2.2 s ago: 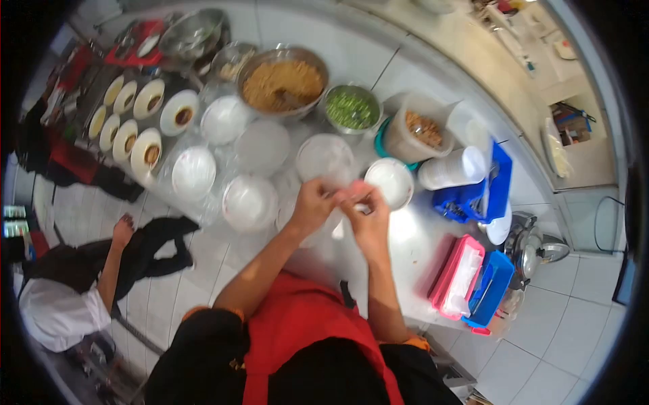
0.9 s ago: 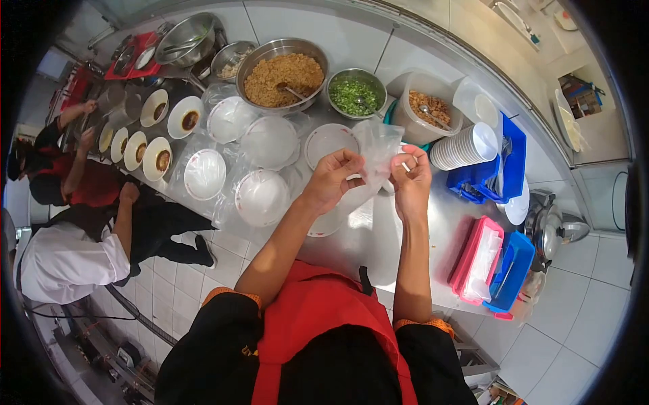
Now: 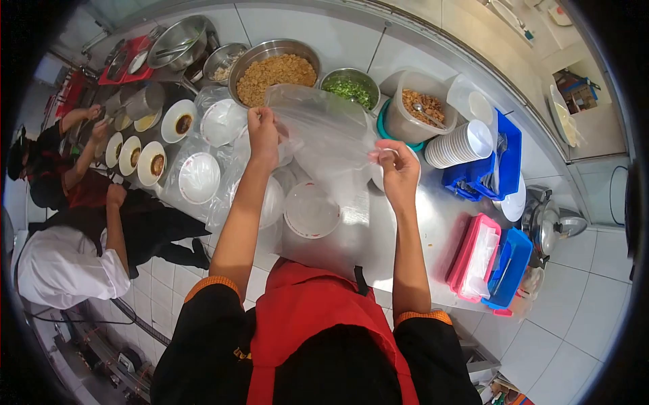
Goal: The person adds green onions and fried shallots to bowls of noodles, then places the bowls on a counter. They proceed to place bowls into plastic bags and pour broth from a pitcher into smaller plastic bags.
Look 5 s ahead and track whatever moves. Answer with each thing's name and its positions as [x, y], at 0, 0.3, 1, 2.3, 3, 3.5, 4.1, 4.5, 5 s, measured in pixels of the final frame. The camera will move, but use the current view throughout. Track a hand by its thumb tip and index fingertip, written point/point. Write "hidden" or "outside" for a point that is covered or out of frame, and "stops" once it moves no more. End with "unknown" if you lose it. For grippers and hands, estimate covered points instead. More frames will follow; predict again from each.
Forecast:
clear plastic sheet: [322, 132] [331, 133] [324, 148] stops
clear plastic sheet: hidden hidden hidden [437, 173] [497, 188] [523, 243] [513, 222] [481, 211] [489, 194]
clear plastic sheet: hidden hidden hidden [409, 125] [432, 103] [515, 151] [507, 137] stops
left hand: [271, 108]/[272, 111] [286, 107]/[284, 106] [345, 162]/[346, 140] [422, 126]/[421, 132] [466, 88]/[465, 81] [540, 157]/[533, 145] [500, 201]/[502, 201] [487, 216]/[474, 213] [486, 197]/[481, 198]
right hand: [382, 154]/[377, 148] [378, 131]/[386, 132] [355, 138]/[363, 129] [454, 163]/[454, 163] [518, 196]/[518, 189] [540, 243]/[547, 238] [542, 218]/[551, 219] [496, 206]/[491, 208] [491, 200]/[502, 185]

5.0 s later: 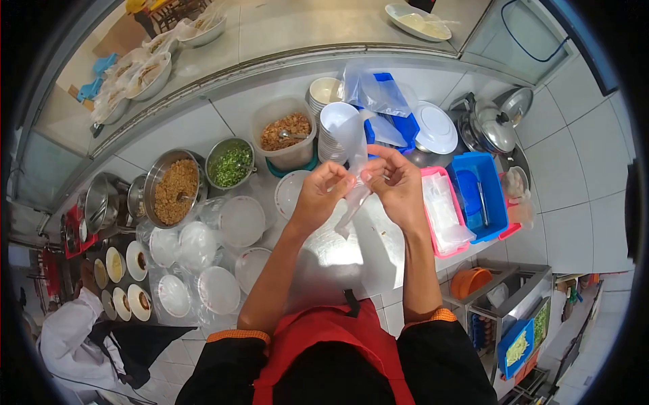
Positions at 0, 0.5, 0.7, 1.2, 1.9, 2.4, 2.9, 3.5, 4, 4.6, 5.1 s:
clear plastic sheet: [354, 172] [344, 192] [355, 207] [332, 203] [245, 238] [259, 273] [250, 280] [269, 277] [271, 274] stops
white bowl with patterned rim: [253, 268] [253, 268] [253, 268] [253, 268] [253, 268] [253, 268] [253, 268] [269, 273] stops
left hand: [353, 177]/[352, 180] [337, 180]/[334, 181] [354, 195]/[345, 194] [278, 198]/[273, 203] [202, 247]/[198, 241] [208, 278]/[201, 269] [269, 329]/[257, 321] [280, 319]/[273, 315] [299, 293]/[284, 274] [303, 305]/[282, 290] [291, 276]/[283, 266]
right hand: [363, 174]/[366, 151] [373, 173]/[379, 157] [361, 186]/[364, 173] [387, 184]/[387, 187] [285, 203]/[292, 201] [283, 255]/[285, 249] [278, 263]/[278, 241] [278, 253]/[270, 249] [282, 240]/[279, 234] [280, 280]/[257, 267] [323, 193]/[322, 168]

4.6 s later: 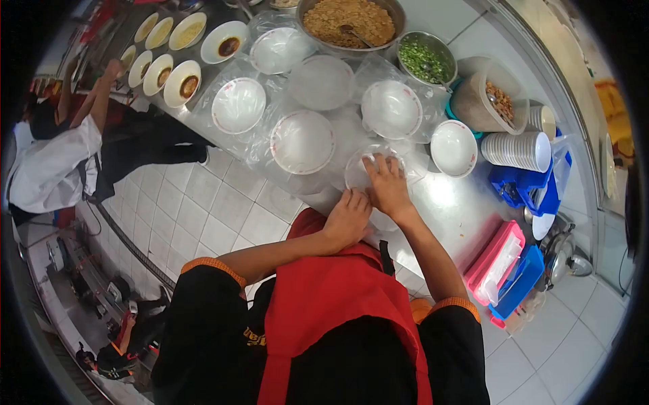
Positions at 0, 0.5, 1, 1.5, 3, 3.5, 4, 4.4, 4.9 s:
clear plastic sheet: [563, 162] [563, 162] [565, 168] [533, 195] [505, 194] [464, 223] [464, 157] [464, 147] [454, 149]
left hand: [369, 231]/[364, 201] [405, 205]/[405, 189] [498, 225]/[501, 216] [547, 204]/[548, 198] [520, 204]/[514, 202] [483, 199]/[471, 189] [486, 111]/[480, 110] [455, 106]/[449, 106] [461, 122]/[459, 107]
right hand: [372, 190]/[367, 160] [508, 186]/[527, 175] [581, 193]/[580, 188] [554, 230]/[556, 224] [495, 214]/[516, 204] [522, 209]/[526, 201] [511, 171]/[508, 168] [511, 163]/[511, 162] [437, 154]/[448, 133]

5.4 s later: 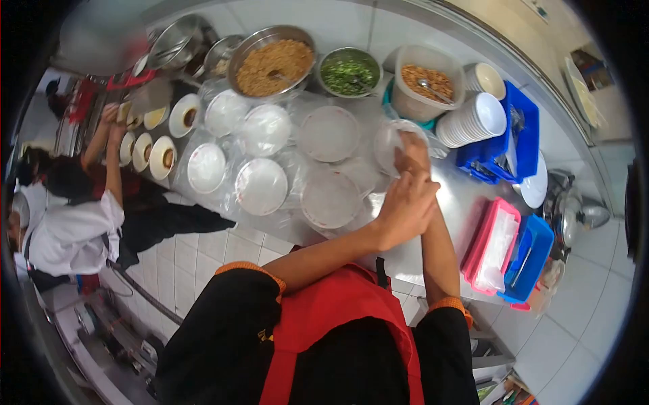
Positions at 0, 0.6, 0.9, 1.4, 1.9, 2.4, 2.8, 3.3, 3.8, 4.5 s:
white bowl with patterned rim: hidden hidden hidden hidden [353, 233] [377, 212] [378, 239] [349, 326] [404, 234] [433, 214]
left hand: [433, 204]/[436, 188] [371, 227]/[369, 221] [359, 235]/[347, 243] [325, 301]/[320, 294] [322, 325]/[309, 318] [330, 282]/[328, 277] [336, 288]/[336, 284] [330, 324]/[331, 307] [389, 253]/[388, 239] [453, 207]/[461, 219]
right hand: [396, 150]/[399, 131] [414, 187]/[410, 169] [417, 186]/[411, 172] [382, 274]/[376, 267] [354, 263]/[350, 251] [375, 226]/[394, 213] [388, 250]/[387, 250] [361, 352]/[356, 347] [471, 171]/[469, 175] [471, 256]/[469, 256]

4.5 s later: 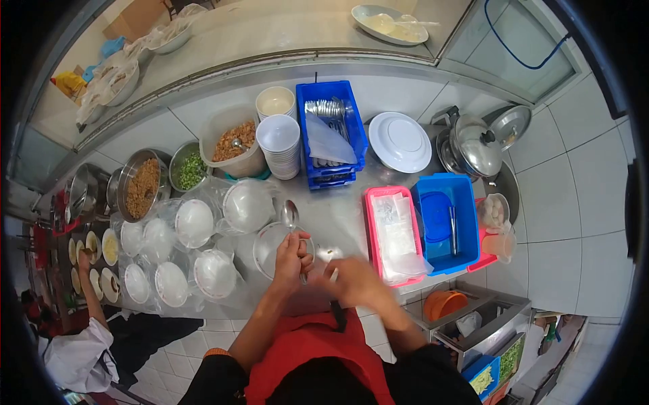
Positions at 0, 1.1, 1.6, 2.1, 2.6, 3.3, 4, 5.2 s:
metal spoon: [294, 235] [263, 192] [284, 236] [289, 258] [286, 264] [281, 263] stops
metal fork: hidden [341, 92] [285, 240] [289, 257] [286, 264] [281, 263] stops
small clear plastic bag: hidden hidden hidden hidden hidden hidden [439, 212] [442, 225]
left hand: [290, 235]/[304, 240] [257, 186]/[276, 178] [280, 226]/[299, 231] [295, 255]/[292, 262] [290, 258]/[287, 256] [401, 252]/[392, 257] [440, 216]/[435, 215] [430, 227]/[432, 230]
right hand: [325, 269]/[329, 270] [339, 99]/[345, 103] [287, 238]/[294, 225] [290, 287]/[291, 267] [304, 272]/[316, 256] [445, 235]/[446, 229] [447, 205]/[447, 203] [445, 236]/[454, 239]

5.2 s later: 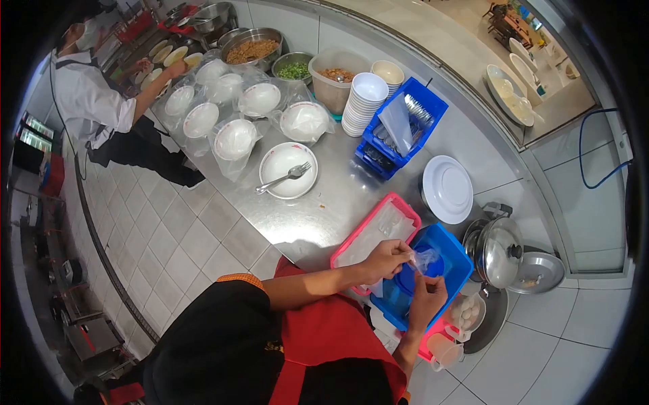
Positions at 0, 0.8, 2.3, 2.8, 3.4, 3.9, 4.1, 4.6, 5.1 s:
small clear plastic bag: [422, 261] [417, 281] [424, 284] [433, 291] [418, 274] [437, 289] [442, 299] [449, 317] [453, 316]
small clear pitcher of broth: [444, 350] [444, 350] [444, 350] [444, 350] [444, 350] [444, 352] [446, 356] [443, 341] [449, 332]
left hand: [412, 252]/[411, 257] [412, 284]/[405, 288] [422, 281]/[431, 280] [426, 283]/[431, 283] [415, 265]/[422, 270] [431, 285]/[440, 283] [437, 294]/[447, 295] [445, 312]/[455, 313] [449, 317]/[459, 315]
right hand: [416, 272]/[420, 283] [422, 281]/[430, 274] [429, 291]/[431, 282] [433, 304]/[439, 299] [433, 367]/[435, 363] [439, 369]/[436, 363] [441, 374]/[438, 368] [446, 363]/[442, 360] [453, 353]/[454, 352]

